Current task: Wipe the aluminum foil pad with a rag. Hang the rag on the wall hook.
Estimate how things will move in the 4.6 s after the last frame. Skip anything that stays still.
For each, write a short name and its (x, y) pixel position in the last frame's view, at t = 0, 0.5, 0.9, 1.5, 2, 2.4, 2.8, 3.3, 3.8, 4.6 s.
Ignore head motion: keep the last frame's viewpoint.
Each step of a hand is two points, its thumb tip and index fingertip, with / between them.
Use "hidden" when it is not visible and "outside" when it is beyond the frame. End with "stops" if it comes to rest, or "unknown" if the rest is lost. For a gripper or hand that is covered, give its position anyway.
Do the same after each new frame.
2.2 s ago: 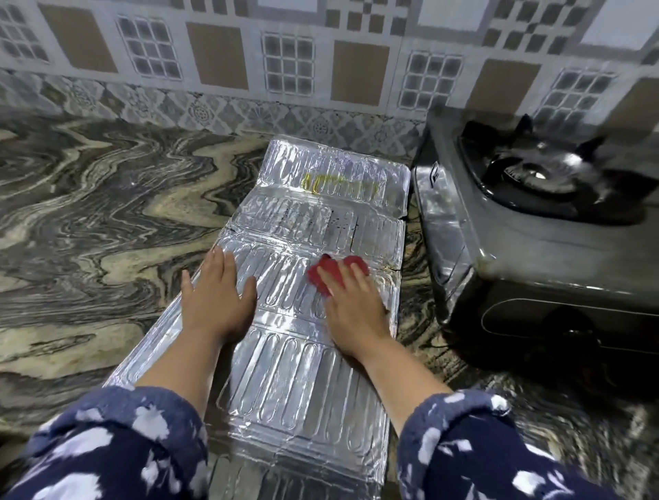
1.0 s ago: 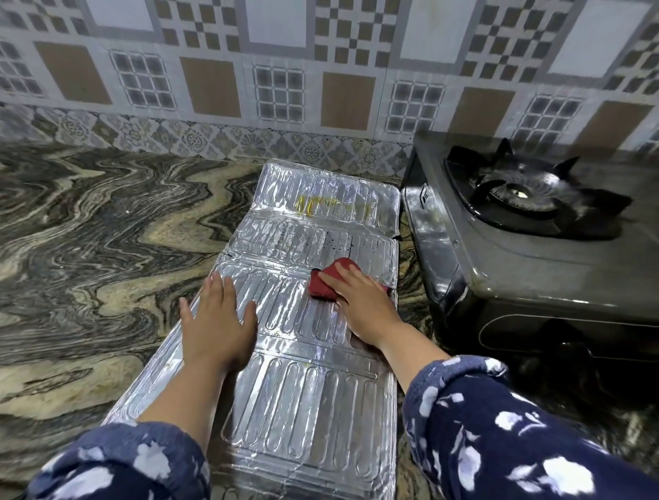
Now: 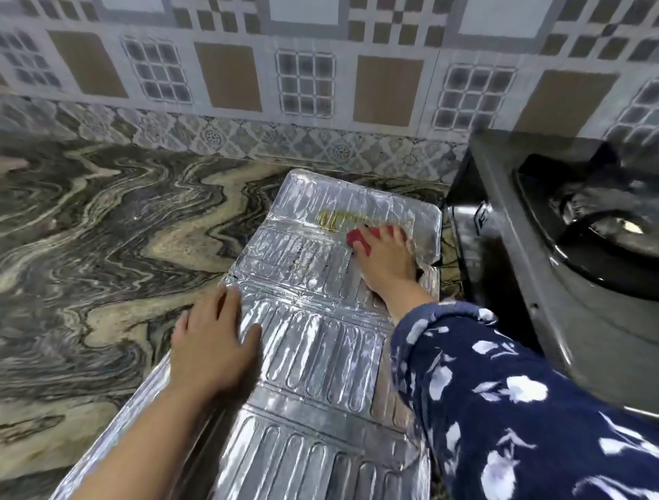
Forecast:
red rag: (367, 238) (298, 219) (262, 249) (298, 188) (402, 208) (342, 234) (290, 263) (308, 339) (373, 355) (469, 257)
left hand: (257, 318)/(235, 278) (263, 292)/(235, 258) (263, 290)/(231, 254) (263, 287)/(230, 249) (264, 289)/(230, 253) (263, 287)/(232, 254) (250, 281)/(224, 248) (259, 281)/(232, 245) (277, 307)/(247, 274) (428, 214)/(414, 203)
right hand: (356, 240)/(362, 222) (301, 225)/(292, 211) (269, 257)/(259, 237) (303, 194)/(298, 183) (398, 217)/(401, 201) (337, 246)/(337, 224) (291, 274)/(284, 252) (311, 344)/(302, 312) (374, 358)/(380, 316) (439, 236)/(438, 178)

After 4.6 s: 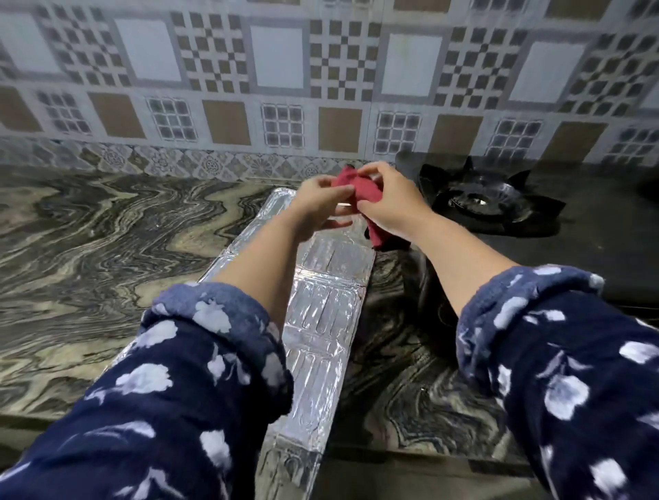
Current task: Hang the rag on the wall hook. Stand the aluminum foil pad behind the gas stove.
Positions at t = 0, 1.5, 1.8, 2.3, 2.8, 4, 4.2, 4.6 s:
red rag: (362, 198) outside stops
folding aluminum foil pad: (301, 345) (301, 345) (301, 345) (301, 345) (229, 347) (77, 267) (14, 205) (83, 173)
left hand: (354, 191)/(350, 189) outside outside (286, 119)/(284, 127) (130, 336)/(136, 322) outside outside outside
right hand: (359, 200)/(357, 173) outside outside (327, 135)/(313, 138) (197, 285)/(179, 295) (48, 150)/(42, 157) (34, 114)/(21, 124) (125, 109)/(99, 102)

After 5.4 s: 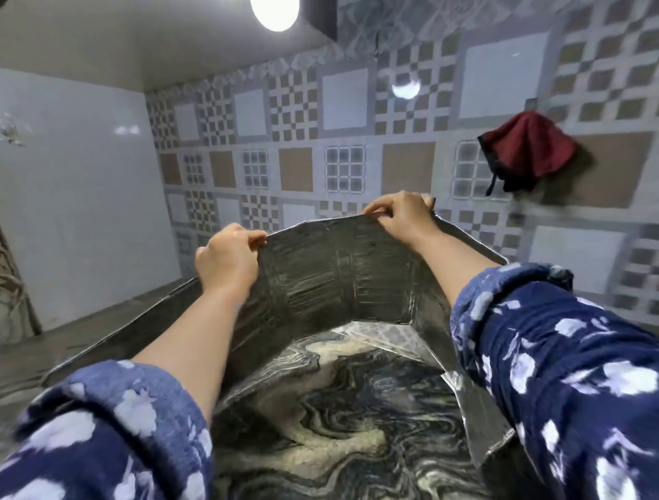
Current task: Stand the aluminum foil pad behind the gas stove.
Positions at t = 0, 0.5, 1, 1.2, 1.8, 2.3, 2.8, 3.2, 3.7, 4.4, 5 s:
folding aluminum foil pad: (319, 280) (355, 297) (336, 306) (315, 313) (327, 307) (400, 267) (369, 257) (363, 295) (499, 275) (628, 300) (608, 321)
left hand: (254, 238)/(260, 230) (298, 242)/(310, 239) (258, 252)/(277, 246) (233, 254)/(251, 248) (247, 252)/(260, 247) (331, 224)/(326, 230) (282, 212)/(296, 205) (252, 220)/(281, 209) (394, 196)/(405, 188) (523, 232)/(541, 224) (510, 257)/(529, 254)
right hand: (378, 207)/(361, 208) (408, 232)/(398, 230) (418, 242)/(405, 240) (393, 243)/(381, 248) (399, 233)/(385, 239) (480, 214)/(465, 215) (450, 182)/(428, 184) (465, 173)/(420, 176) (651, 141)/(583, 145) outside outside

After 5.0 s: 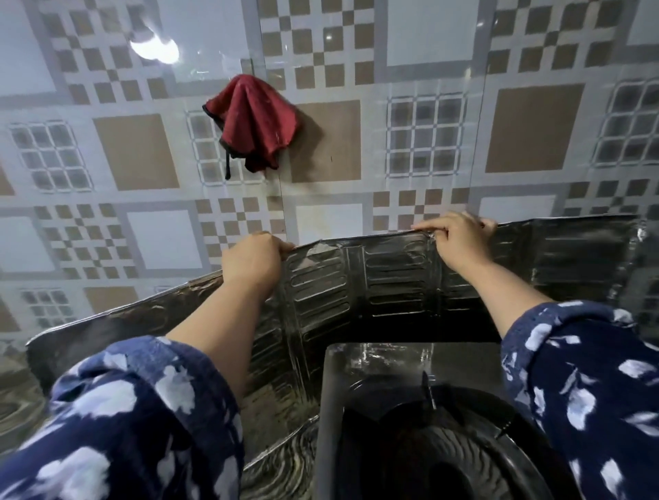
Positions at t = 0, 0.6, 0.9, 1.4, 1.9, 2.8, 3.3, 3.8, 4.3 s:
folding aluminum foil pad: (366, 291) (350, 295) (346, 293) (368, 294) (371, 296) (353, 307) (344, 309) (352, 309) (352, 312)
left hand: (269, 247)/(291, 239) (255, 249)/(271, 243) (262, 248)/(283, 243) (282, 245)/(297, 239) (290, 246)/(309, 239) (237, 269)/(256, 253) (259, 269)/(268, 255) (276, 260)/(285, 253) (281, 257)/(286, 255)
right hand: (439, 226)/(412, 223) (404, 231)/(392, 234) (403, 236)/(391, 234) (362, 235)/(353, 229) (341, 239)/(332, 238) (325, 238)/(314, 242) (308, 239)/(296, 245) (320, 242)/(304, 241) (326, 244)/(306, 241)

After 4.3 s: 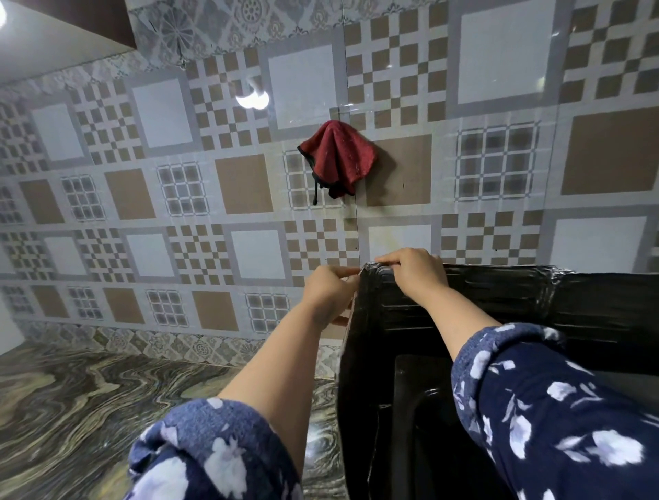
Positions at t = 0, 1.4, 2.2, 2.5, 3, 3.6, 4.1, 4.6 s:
folding aluminum foil pad: (422, 325) (490, 314) (483, 309) (493, 296) (504, 303) (515, 304) (511, 309) (524, 326)
left hand: (361, 271)/(363, 270) (316, 312)/(332, 288) (337, 301)/(342, 275) (354, 291)/(365, 290) (367, 292)/(361, 271) (374, 297)/(371, 274) (364, 302)/(356, 285) (373, 292)/(370, 272)
right hand: (396, 261)/(377, 258) (385, 296)/(367, 267) (391, 265)/(368, 260) (396, 261)/(373, 256) (408, 262)/(380, 255) (416, 267)/(381, 248) (406, 280)/(383, 258) (408, 314)/(383, 294)

